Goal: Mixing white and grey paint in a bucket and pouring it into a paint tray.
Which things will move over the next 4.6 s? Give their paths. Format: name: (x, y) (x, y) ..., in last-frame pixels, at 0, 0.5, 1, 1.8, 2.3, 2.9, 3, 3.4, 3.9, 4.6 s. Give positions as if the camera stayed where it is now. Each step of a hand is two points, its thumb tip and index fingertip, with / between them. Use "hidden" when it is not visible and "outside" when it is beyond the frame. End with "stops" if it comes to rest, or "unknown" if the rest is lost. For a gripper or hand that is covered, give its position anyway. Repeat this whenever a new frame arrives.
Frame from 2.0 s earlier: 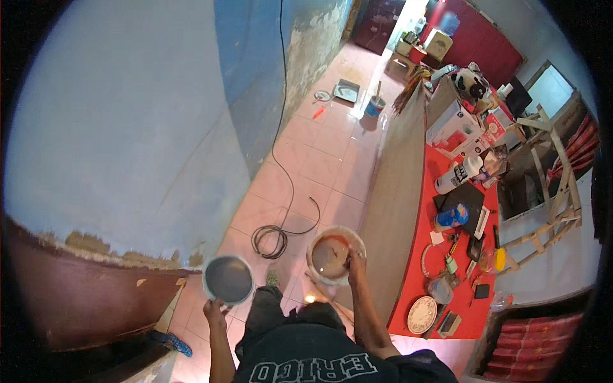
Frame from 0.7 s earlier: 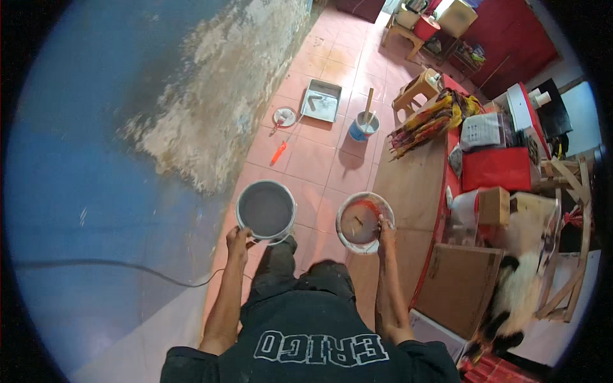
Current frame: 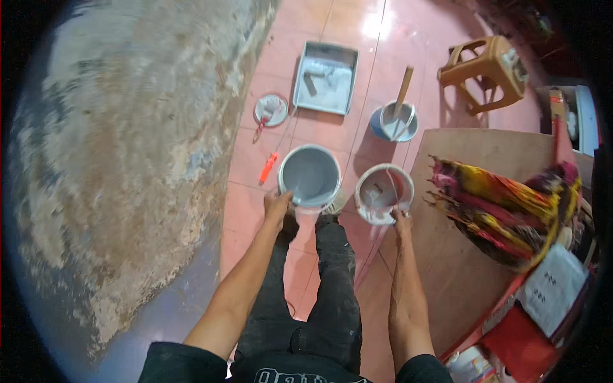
blue-and-white bucket of grey paint: (309, 176) (330, 135) (321, 133) (321, 133) (321, 133) (328, 121) (331, 120) (348, 123) (347, 125) (329, 134)
paint-stained whitish pail: (384, 193) (382, 181) (378, 177) stops
wooden stirring stick: (403, 93) (403, 93) (403, 93) (403, 93) (395, 93) (417, 131) (418, 135) (419, 144) (377, 142) (334, 151)
left hand: (286, 194)/(286, 193) (318, 131)/(318, 132) (285, 142)/(280, 142) (220, 278)/(212, 274) (300, 133)/(296, 136) (315, 121)/(312, 121) (319, 119)/(316, 118) (335, 118)/(332, 116) (333, 121)/(332, 118) (308, 132)/(307, 130)
right hand: (389, 207)/(387, 209) (383, 175)/(383, 177) (351, 226)/(354, 228) (341, 251)/(350, 250) (375, 73)/(374, 69) (400, 115)/(405, 117) (403, 123)/(409, 126) (402, 141)/(407, 144) (372, 138)/(375, 138) (328, 146)/(330, 145)

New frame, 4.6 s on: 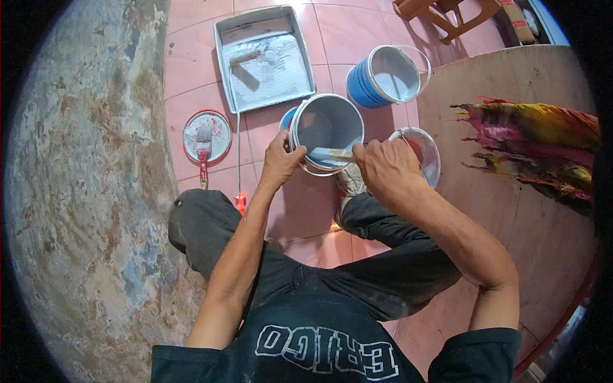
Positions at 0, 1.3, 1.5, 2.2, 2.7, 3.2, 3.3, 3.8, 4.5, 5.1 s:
blue-and-white bucket of grey paint: (325, 131) (291, 138) (289, 137) (282, 141) (280, 143) (280, 142) (283, 140) (283, 143) (275, 142) (280, 142)
wooden stirring stick: (338, 154) (301, 170) (319, 137) (296, 173) (304, 179) (311, 170) (310, 146) (305, 158) (295, 159) (294, 154)
left hand: (300, 148)/(295, 142) (264, 160)/(261, 149) (265, 160)/(261, 153) (255, 162)/(253, 155) (258, 163)/(255, 156) (255, 161)/(252, 152) (255, 160)/(253, 151) (255, 163)/(253, 154) (252, 161)/(250, 152) (255, 162)/(254, 156)
right hand: (368, 164)/(371, 159) (330, 184)/(325, 173) (344, 165)/(345, 159) (330, 194)/(328, 184) (335, 197)/(332, 186) (332, 196)/(329, 182) (331, 179)/(326, 164) (319, 192)/(316, 176) (314, 192)/(311, 172) (313, 191)/(315, 186)

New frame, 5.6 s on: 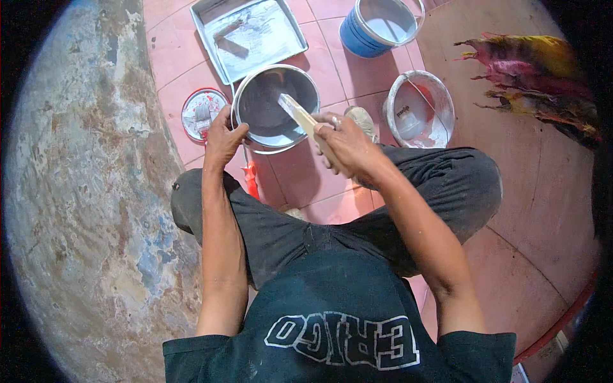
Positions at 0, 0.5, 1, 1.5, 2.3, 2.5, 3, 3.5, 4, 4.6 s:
blue-and-white bucket of grey paint: (276, 107) (277, 106) (284, 107) (289, 109) (285, 108) (287, 107) (285, 107) (281, 108) (280, 108) (275, 114)
wooden stirring stick: (305, 120) (305, 115) (310, 105) (315, 124) (301, 120) (315, 92) (298, 124) (298, 128) (307, 121) (300, 138)
left hand: (244, 124)/(244, 113) (244, 124)/(243, 115) (259, 125)/(255, 117) (271, 123)/(261, 113) (269, 121)/(262, 113) (268, 119)/(262, 111) (266, 121)/(258, 113) (259, 123)/(255, 112) (253, 123)/(248, 114) (256, 131)/(251, 121)
right hand: (318, 129)/(312, 123) (325, 131)/(320, 121) (331, 132)/(330, 120) (339, 139)/(344, 127) (332, 127)/(339, 122) (342, 107)/(347, 102) (333, 129)/(340, 130) (331, 140)/(338, 136) (333, 135)/(342, 135) (333, 147)/(338, 146)

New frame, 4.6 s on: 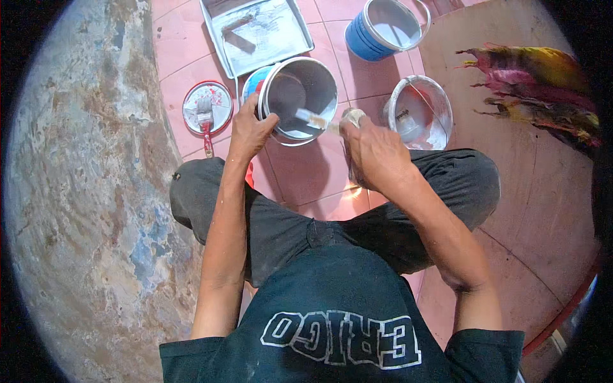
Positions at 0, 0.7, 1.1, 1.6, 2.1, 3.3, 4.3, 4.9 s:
blue-and-white bucket of grey paint: (293, 99) (298, 97) (295, 91) (299, 85) (295, 83) (300, 92) (310, 95) (305, 92)
wooden stirring stick: (320, 122) (332, 96) (336, 82) (333, 77) (317, 85) (311, 120) (333, 103) (327, 101)
left hand: (273, 114)/(267, 104) (272, 119)/(268, 110) (272, 118)/(269, 107) (278, 118)/(274, 108) (279, 115)/(275, 106) (283, 120)/(278, 110) (291, 125)/(285, 113) (292, 121)/(287, 111)
right hand: (353, 132)/(357, 132) (356, 125)/(360, 121) (368, 114)/(369, 103) (362, 113)/(365, 97) (335, 120)/(332, 100) (329, 141)/(329, 125) (346, 139)/(343, 121) (346, 136)/(348, 117)

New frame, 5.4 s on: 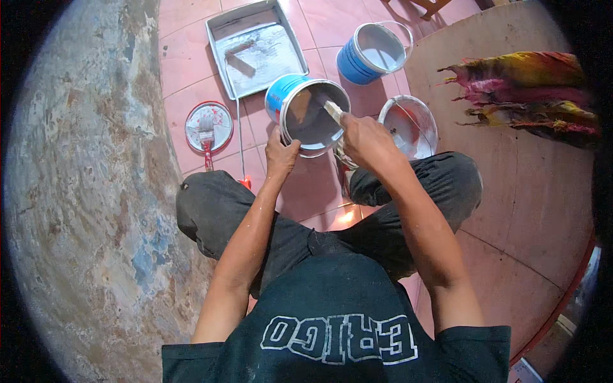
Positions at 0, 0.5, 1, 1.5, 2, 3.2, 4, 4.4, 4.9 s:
blue-and-white bucket of grey paint: (310, 112) (308, 109) (293, 114) (295, 108) (296, 109) (293, 90) (293, 90) (293, 90) (276, 100)
wooden stirring stick: (333, 111) (329, 128) (311, 143) (318, 114) (311, 99) (314, 102) (319, 122) stops
red-handled paintbrush: (206, 142) (206, 142) (206, 142) (206, 142) (206, 142) (215, 132) (301, 45) (443, 112) (420, 124)
left hand: (295, 140)/(289, 132) (296, 137)/(289, 126) (288, 138)/(281, 128) (287, 134)/(282, 125) (282, 135)/(278, 126) (208, 149)/(200, 150) (297, 52)/(294, 49) (318, 62)/(311, 56) (251, 119)/(240, 120)
right hand: (346, 136)/(349, 130) (349, 145)/(353, 147) (336, 165)/(337, 155) (340, 132)/(343, 131) (328, 115)/(326, 110) (318, 126)/(322, 122) (355, 78)/(349, 47) (451, 102)/(453, 103) (433, 76)/(430, 77)

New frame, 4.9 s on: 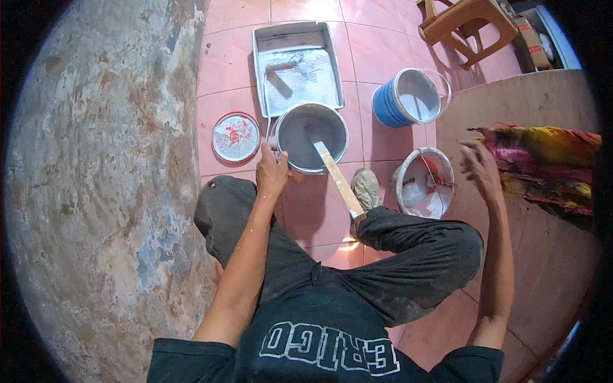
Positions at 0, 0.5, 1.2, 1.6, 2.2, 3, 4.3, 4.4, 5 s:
blue-and-white bucket of grey paint: (311, 138) (304, 143) (318, 152) (319, 145) (317, 151) (320, 157) (319, 156) stops
wooden stirring stick: (339, 180) (327, 168) (339, 179) (341, 159) (342, 162) (348, 179) (338, 162) (336, 177) (328, 177)
left hand: (284, 152)/(273, 150) (278, 131)/(273, 122) (304, 125)/(309, 116) (304, 119)/(312, 110) (301, 125)/(310, 115) (311, 130)/(317, 120) (305, 131)/(311, 121) (304, 132)/(310, 123) (299, 132)/(302, 124)
right hand: (461, 150)/(459, 147) (340, 201)/(339, 177) (349, 199)/(351, 195) (342, 183)/(343, 172) (343, 183)/(345, 180) (356, 197)/(351, 181) (351, 188)/(343, 172) (348, 196)/(341, 180) (346, 195)/(340, 185)

